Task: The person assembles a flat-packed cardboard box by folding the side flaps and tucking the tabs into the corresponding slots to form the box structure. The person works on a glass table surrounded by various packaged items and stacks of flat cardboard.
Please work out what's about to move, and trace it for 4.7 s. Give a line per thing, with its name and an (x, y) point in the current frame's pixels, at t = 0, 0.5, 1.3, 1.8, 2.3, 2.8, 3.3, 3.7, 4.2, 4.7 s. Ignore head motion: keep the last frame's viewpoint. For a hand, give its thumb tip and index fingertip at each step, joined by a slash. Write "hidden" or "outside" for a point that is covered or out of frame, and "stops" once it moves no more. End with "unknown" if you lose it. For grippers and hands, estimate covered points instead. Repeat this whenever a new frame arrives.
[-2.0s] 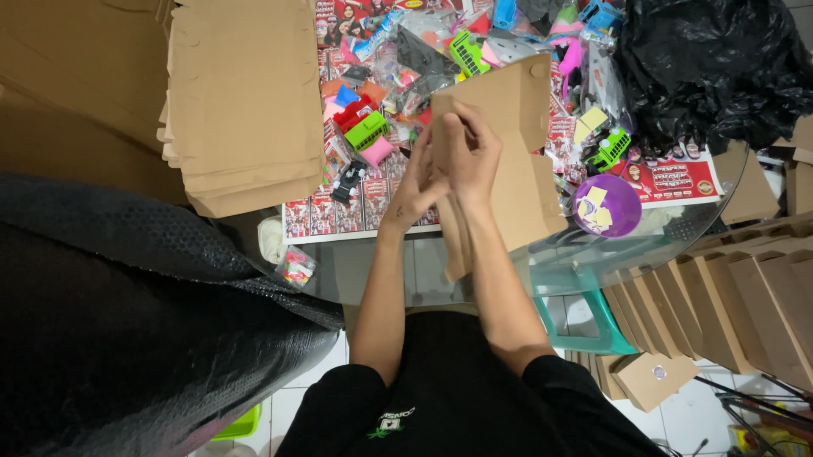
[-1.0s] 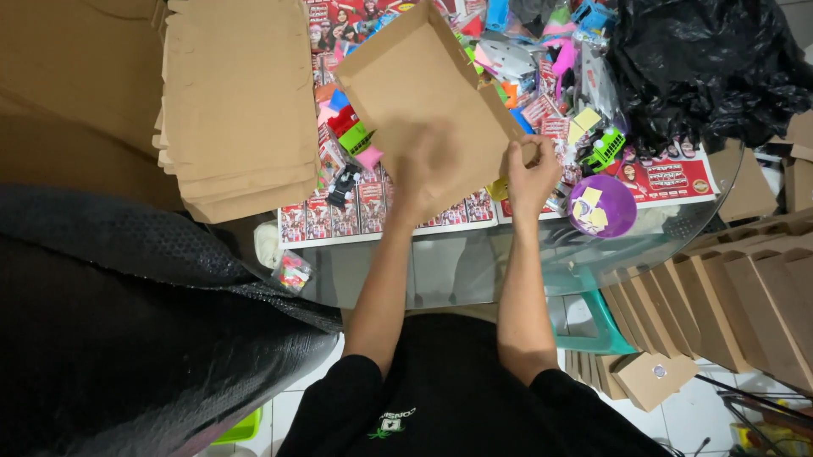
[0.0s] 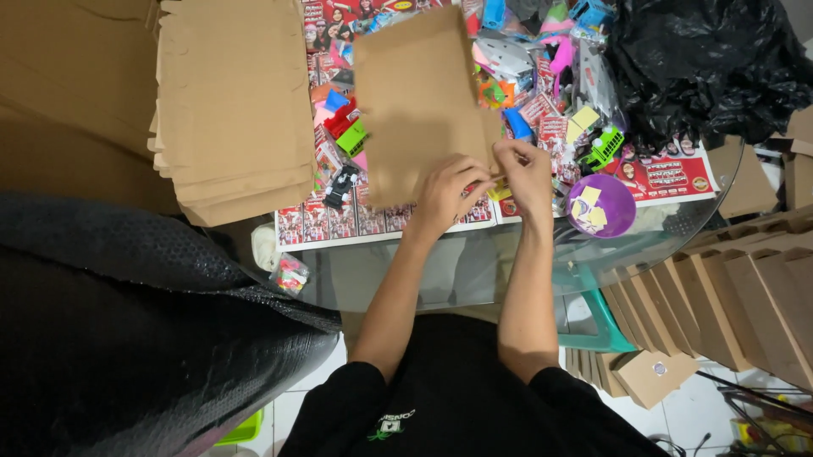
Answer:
brown cardboard folding box: (419, 108) (505, 68) (500, 68) (499, 66) (498, 64) (493, 72) (502, 90) (494, 88) stops
left hand: (493, 181)/(489, 184) (468, 143)/(457, 139) (464, 141)/(460, 136) (458, 143)/(453, 137) (458, 141)/(460, 133) (459, 141)/(452, 125) (409, 123)/(401, 115) (407, 128)/(404, 129) (407, 139)/(404, 97) (411, 124)/(412, 103)
right hand: (497, 146)/(492, 146) (506, 144)/(509, 137) (493, 146)/(501, 132) (472, 153)/(495, 135) (471, 151)/(496, 135) (505, 152)/(522, 133) (541, 165)/(553, 147) (537, 162)/(548, 145) (539, 162)/(551, 143) (536, 157)/(534, 145)

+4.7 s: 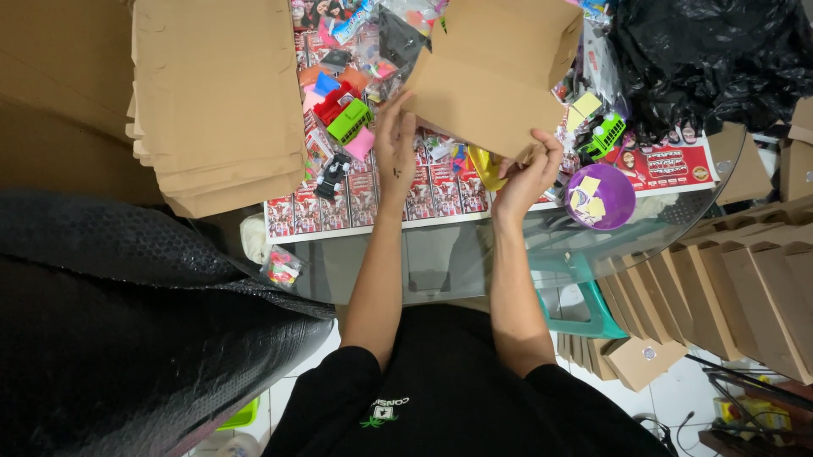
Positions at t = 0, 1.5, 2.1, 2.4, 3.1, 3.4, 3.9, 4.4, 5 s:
brown cardboard folding box: (493, 70) (484, 56) (481, 50) stops
left hand: (408, 114)/(408, 90) (465, 134)/(460, 132) (463, 132)/(457, 134) (466, 133)/(462, 135) (481, 139)/(476, 137) (477, 137)/(472, 135) (479, 140)/(475, 137) (480, 142)/(482, 136) (470, 139)/(477, 134)
right hand: (537, 148)/(535, 135) (488, 141)/(524, 125) (474, 137)/(491, 135) (480, 137)/(495, 137) (497, 132)/(507, 128) (489, 138)/(500, 133) (484, 144)/(504, 133) (487, 139)/(504, 133) (484, 136)/(491, 132)

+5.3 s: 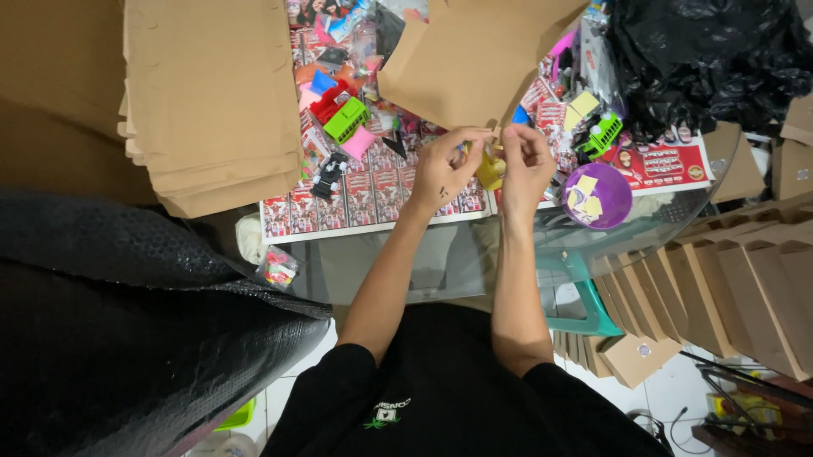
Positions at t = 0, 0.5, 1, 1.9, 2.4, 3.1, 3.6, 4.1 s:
brown cardboard folding box: (476, 48) (472, 59) (487, 57) (435, 64) (435, 67) (438, 68) (501, 105) (456, 83)
left hand: (482, 145)/(492, 134) (521, 149)/(528, 142) (525, 144)/(531, 140) (498, 130)/(497, 119) (500, 122)/(500, 111) (510, 86)/(507, 48) (540, 39)/(509, 1) (428, 5)/outside
right hand: (508, 128)/(512, 125) (545, 126)/(546, 117) (538, 133)/(547, 125) (511, 125)/(514, 115) (516, 125)/(522, 119) (529, 98)/(559, 75) (585, 15)/outside unknown

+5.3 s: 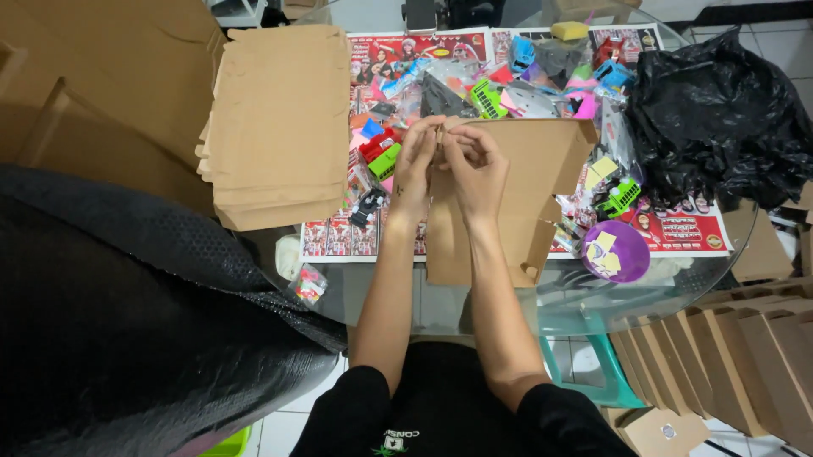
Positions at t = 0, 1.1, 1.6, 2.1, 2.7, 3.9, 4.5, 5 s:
brown cardboard folding box: (508, 193) (512, 205) (510, 204) (502, 207) (493, 205) (466, 198) (456, 203) (456, 205)
left hand: (434, 133)/(441, 119) (442, 141)/(449, 127) (429, 137)/(438, 135) (423, 137)/(440, 136) (423, 141)/(433, 123) (408, 123)/(405, 99) (529, 151)/(524, 127) (511, 152)/(505, 147)
right hand: (447, 139)/(452, 129) (454, 149)/(454, 140) (434, 159)/(442, 151) (436, 148)/(435, 149) (436, 143)/(433, 153) (542, 154)/(538, 149) (531, 155)/(531, 147) (528, 159)/(527, 156)

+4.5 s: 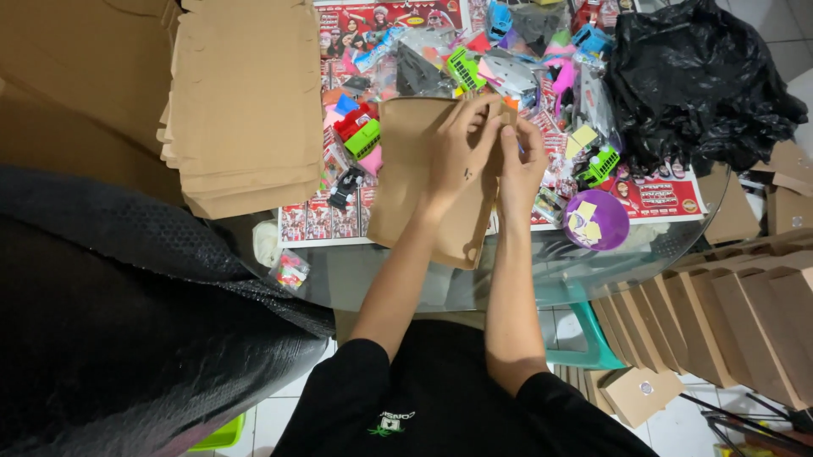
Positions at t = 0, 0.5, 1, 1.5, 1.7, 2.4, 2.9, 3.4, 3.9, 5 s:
brown cardboard folding box: (434, 178) (435, 180) (430, 179) (428, 179) (426, 179) (421, 178) (420, 176) (421, 175) (432, 171) (474, 150)
left hand: (507, 120)/(501, 95) (489, 122)/(483, 117) (488, 128)/(483, 121) (482, 131)/(480, 125) (486, 130)/(483, 126) (478, 128)/(477, 123) (475, 126)/(476, 123) (475, 126)/(474, 123) (478, 123)/(481, 108) (388, 90)/(389, 79)
right hand: (509, 124)/(509, 115) (507, 129)/(505, 126) (499, 129)/(501, 122) (495, 129)/(495, 127) (494, 129)/(495, 127) (488, 132)/(492, 130) (490, 132)/(493, 129) (486, 133)/(489, 128) (502, 117)/(502, 108) (414, 116)/(416, 106)

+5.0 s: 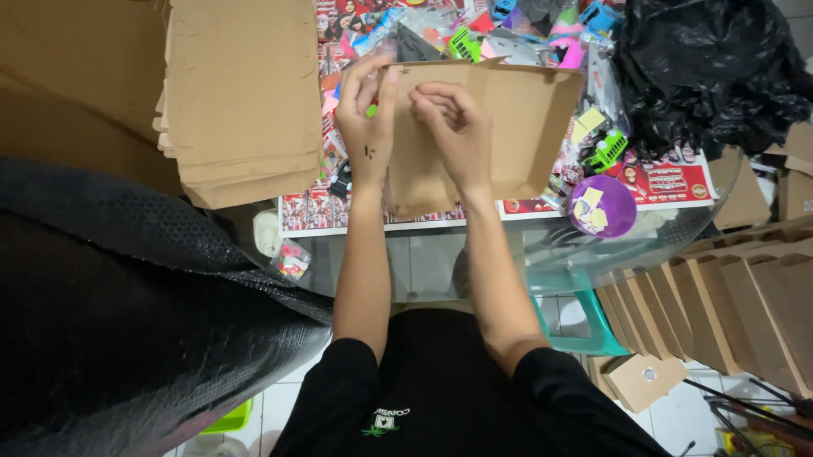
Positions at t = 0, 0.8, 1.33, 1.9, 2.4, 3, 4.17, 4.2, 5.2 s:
brown cardboard folding box: (480, 137) (471, 131) (472, 131) (476, 135) (477, 136) (478, 137) (448, 128) (447, 129) (399, 98)
left hand: (391, 75)/(392, 63) (381, 123)/(377, 112) (386, 123)/(385, 115) (388, 122)/(390, 114) (390, 125)/(390, 119) (383, 127)/(384, 124) (351, 95)/(359, 89) (350, 92)/(357, 88) (415, 23)/outside
right hand: (418, 102)/(420, 91) (392, 118)/(399, 109) (393, 125)/(405, 112) (397, 128)/(409, 118) (398, 131)/(407, 118) (434, 121)/(430, 102) (548, 133)/(548, 108) (543, 135)/(548, 106) (486, 102)/(476, 80)

